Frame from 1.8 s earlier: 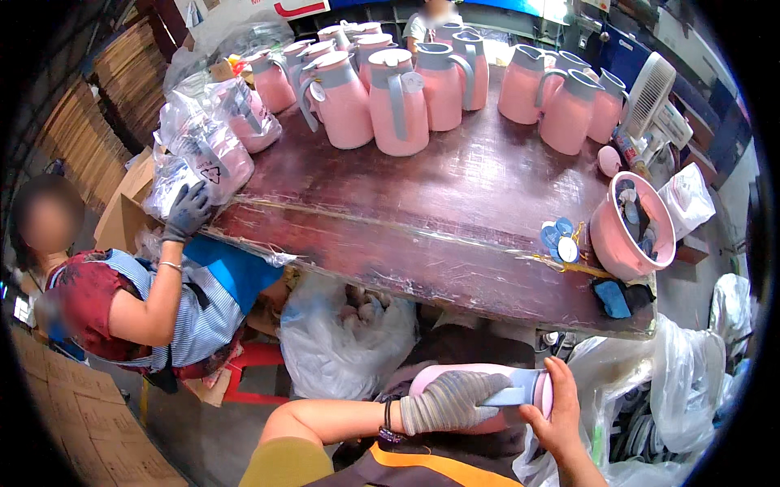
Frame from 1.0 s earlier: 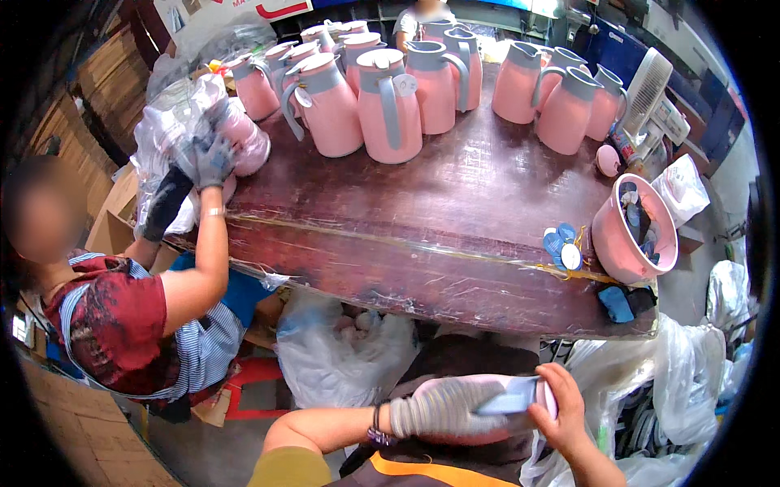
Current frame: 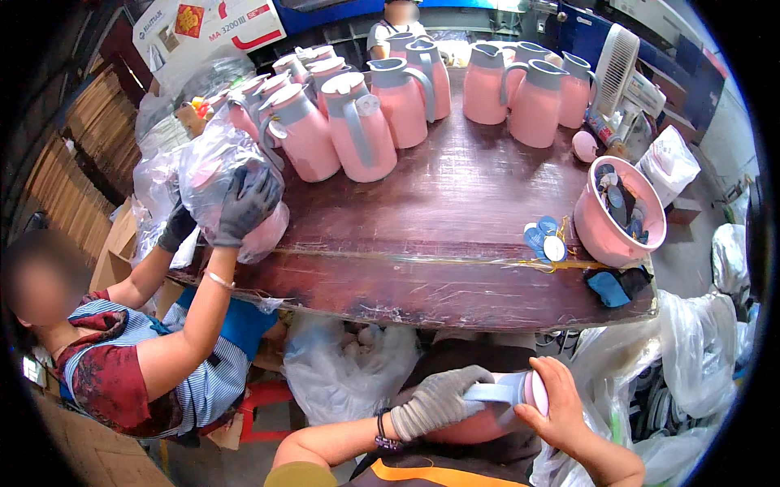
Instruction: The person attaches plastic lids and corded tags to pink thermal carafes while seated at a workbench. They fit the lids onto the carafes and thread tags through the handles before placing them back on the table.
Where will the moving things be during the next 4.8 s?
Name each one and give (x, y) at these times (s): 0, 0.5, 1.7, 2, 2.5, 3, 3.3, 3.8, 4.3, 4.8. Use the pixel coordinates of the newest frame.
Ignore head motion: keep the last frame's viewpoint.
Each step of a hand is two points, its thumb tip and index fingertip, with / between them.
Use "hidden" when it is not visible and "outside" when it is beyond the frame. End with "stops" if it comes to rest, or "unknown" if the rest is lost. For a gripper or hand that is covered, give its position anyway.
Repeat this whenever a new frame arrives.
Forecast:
pink carafe with grey handle: (473, 409) (458, 416) (473, 396) (483, 392) (455, 420) (487, 399) (487, 389) (479, 383) (480, 387) (490, 375)
pink carafe lid: (536, 392) (503, 432) (537, 378) (544, 387) (489, 445) (541, 368) (528, 330) (511, 317) (518, 327) (539, 319)
round tag with gold cord: (553, 248) (553, 248) (553, 248) (553, 248) (553, 248) (553, 248) (556, 247) (555, 275) (454, 368) (486, 353)
left hand: (486, 402)/(490, 379) (491, 373)/(498, 358) (493, 438)/(502, 409) (492, 404)/(501, 384) (474, 390)/(485, 378) (500, 442)/(495, 441) (498, 406)/(496, 405) (452, 372)/(467, 377) (458, 375)/(456, 365) (466, 377)/(473, 360)
right hand: (514, 416)/(536, 366) (480, 462)/(468, 440) (516, 395)/(526, 352) (533, 418)/(546, 366) (490, 478)/(468, 446) (508, 419)/(499, 360) (552, 252)/(566, 235) (570, 269)/(563, 270) (520, 384)/(508, 382) (493, 386)/(504, 346)

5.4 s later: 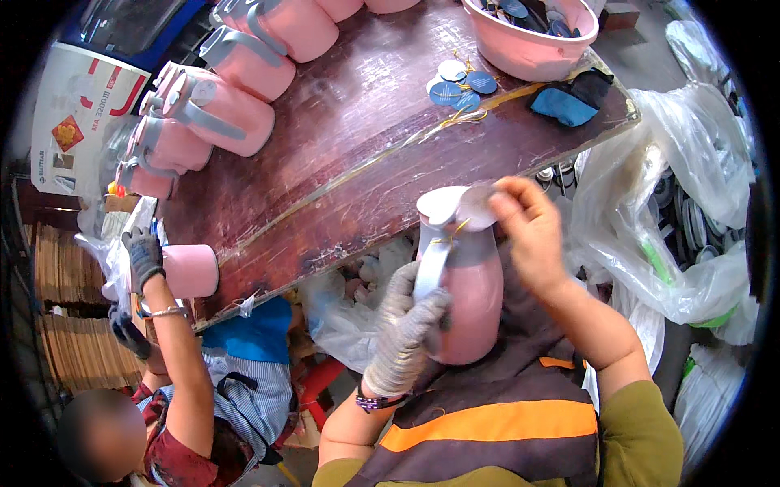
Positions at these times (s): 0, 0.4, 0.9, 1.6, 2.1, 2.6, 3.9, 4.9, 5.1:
pink carafe with grey handle: (458, 282) (310, 258) (154, 276) stops
pink carafe lid: (446, 203) (248, 185) (123, 273) stops
round tag with gold cord: (477, 207) (260, 286) hidden hidden hidden hidden hidden hidden hidden
pink carafe with grey handle: (251, 65) (251, 65) (251, 65) (272, 65) (313, 69) (285, 150) (399, 245) (434, 252) (429, 240)
grey round base cap: hidden hidden hidden hidden hidden hidden (519, 350) (523, 219) (528, 205)
left hand: (444, 291)/(441, 269) (231, 312)/(235, 279) (265, 213)/(262, 208) (280, 44)/(273, 32) (316, 37)/(301, 12) (237, 145)/(229, 132) (296, 270)/(318, 252) (333, 272)/(355, 257) (321, 270)/(346, 253)
right hand: (494, 197)/(491, 187) (502, 241)/(493, 241) (502, 250)/(496, 250) (497, 247)/(494, 246) (493, 248)/(490, 243) (655, 205)/(657, 203) (541, 385)/(528, 369) (536, 285)/(529, 259) (550, 268)/(543, 237)

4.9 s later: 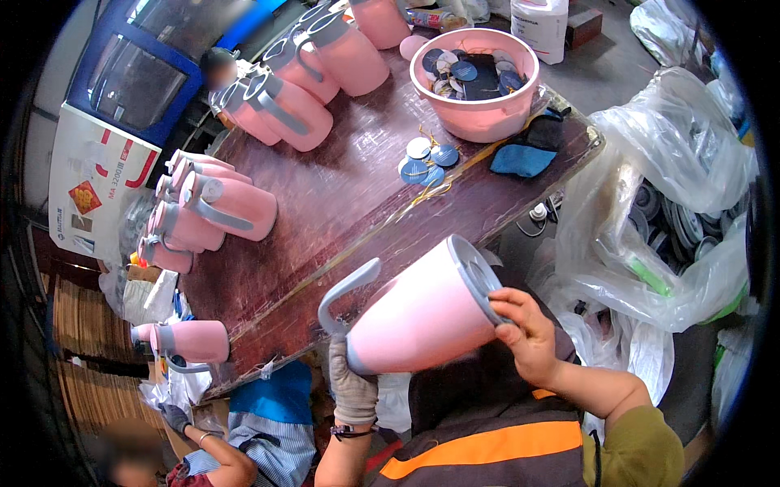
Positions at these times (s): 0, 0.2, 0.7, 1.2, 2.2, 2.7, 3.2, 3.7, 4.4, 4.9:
pink carafe with grey handle: (420, 314) (412, 306) (422, 309) (423, 306) (412, 333) (421, 337) (432, 359) (436, 346) (432, 337) (431, 335)
grey round base cap: (479, 280) (477, 269) (472, 271) (473, 266) (494, 304) (521, 311) (554, 348) hidden hidden hidden
round tag with gold cord: hidden hidden hidden hidden hidden hidden (441, 157) (440, 159) (425, 335) (429, 338)
left hand: (332, 339)/(351, 326) (321, 339)/(342, 323) (341, 346)/(363, 334) (347, 343)/(371, 331) (325, 361)/(341, 336) (331, 365)/(322, 323) (330, 359)/(326, 331) (398, 368)/(409, 359) (426, 352)/(424, 329) (394, 339)/(403, 333)
right hand: (496, 335)/(488, 313) (503, 320)/(495, 294) (500, 302)/(499, 284) (504, 314)/(505, 296) (490, 312)/(476, 283) (498, 301)/(484, 296) (480, 349)/(465, 356) (445, 157)/(444, 149) (443, 338)/(443, 326) (450, 332)/(446, 327)

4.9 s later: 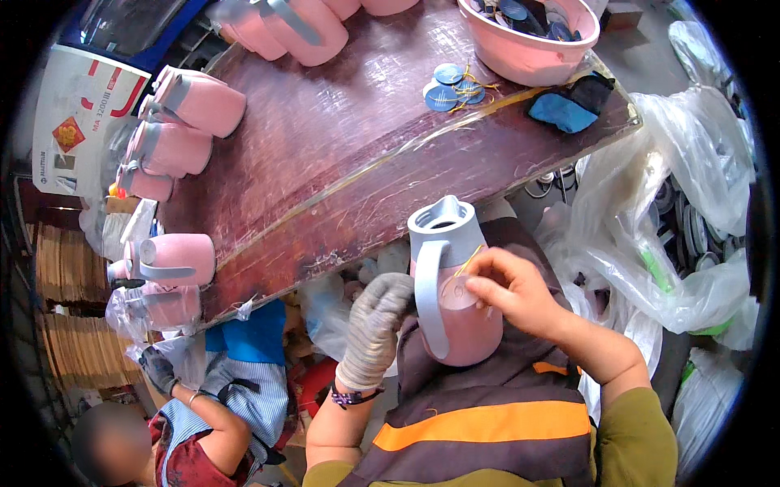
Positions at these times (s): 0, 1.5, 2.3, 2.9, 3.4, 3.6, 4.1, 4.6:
pink carafe with grey handle: (456, 287) (454, 284) (445, 314) (485, 311) (495, 304) (511, 304) (508, 302) (493, 308)
round tag with gold cord: (457, 292) (457, 297) (360, 232) hidden hidden hidden hidden hidden
left hand: (405, 287)/(414, 280) (426, 329)/(431, 289) (369, 231)/(364, 224) (440, 323)/(425, 296) (463, 318)/(450, 280) (475, 315)/(473, 277) (483, 320)/(482, 278) (477, 328)/(477, 284)
right hand: (471, 285)/(466, 279) (476, 300)/(462, 290) (444, 301)/(440, 284) (500, 298)/(502, 271) (557, 313)/(558, 306) (579, 300)/(581, 291) (578, 309)/(580, 294) (587, 293)/(594, 277)

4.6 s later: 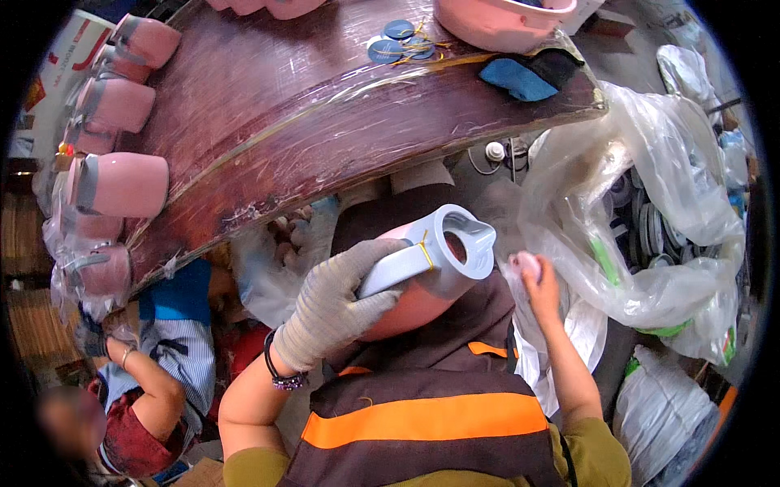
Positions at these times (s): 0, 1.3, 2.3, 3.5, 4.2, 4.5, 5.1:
pink carafe with grey handle: (414, 275) (396, 280) (416, 274) (421, 282) (377, 277) (366, 307) (373, 263)
round tag with gold cord: hidden (377, 253) hidden (402, 262) (387, 259) (392, 253) (400, 243)
pink carafe lid: (525, 267) (538, 123) hidden hidden hidden hidden hidden
pink carafe lid: hidden hidden hidden (530, 236) (456, 256) (431, 337) (450, 208)
left hand: (394, 296)/(397, 246) (362, 302)/(365, 263) (369, 288)/(367, 258) (386, 316)/(392, 274) (380, 314)/(383, 273) (392, 238)/(392, 217) (413, 310)/(404, 272)
right hand: (528, 274)/(537, 258) (572, 83)/(520, 85) (537, 288)/(541, 283) (554, 283)/(535, 180) (441, 304)/(439, 218) (442, 360)/(403, 357) (441, 231)/(444, 174)

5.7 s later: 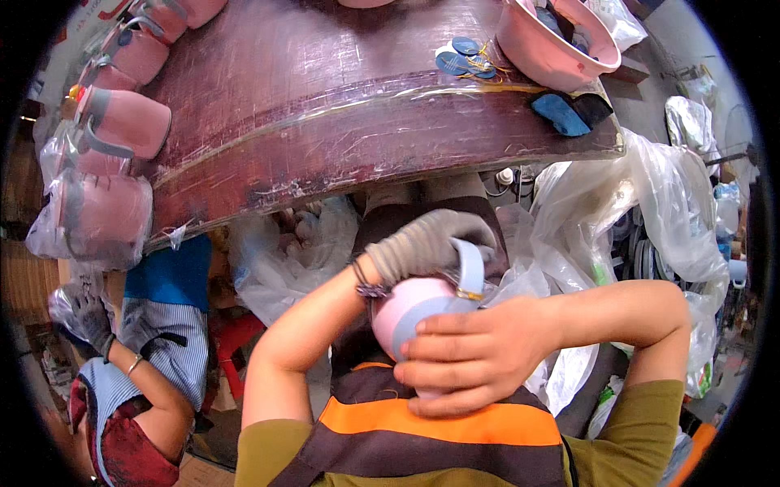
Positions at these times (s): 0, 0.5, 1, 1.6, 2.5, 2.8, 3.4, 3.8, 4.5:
pink carafe with grey handle: (420, 317) (428, 264) (420, 296) (198, 115) hidden hidden hidden hidden hidden
pink carafe lid: (436, 365) (492, 199) (502, 256) (157, 67) hidden hidden hidden hidden hidden
pink carafe with grey handle: outside outside outside outside outside outside (339, 71) (427, 164) (413, 173)
grey round base cap: hidden hidden hidden hidden hidden hidden (635, 267) (556, 159) (550, 156)
left hand: (485, 261)/(488, 246) (473, 305)/(465, 260) (428, 302)/(433, 277) (213, 137)/(208, 127) outside outside (243, 63)/(276, 60) (348, 163)/(373, 158) (323, 181)/(358, 171)
right hand: (456, 393)/(428, 394) (478, 206)/(475, 178) (479, 286)/(462, 224) (483, 238)/(471, 211) (622, 263)/(624, 261) (645, 266)/(652, 271) (641, 268)/(642, 266) (562, 172)/(565, 157) (581, 188)/(563, 168)

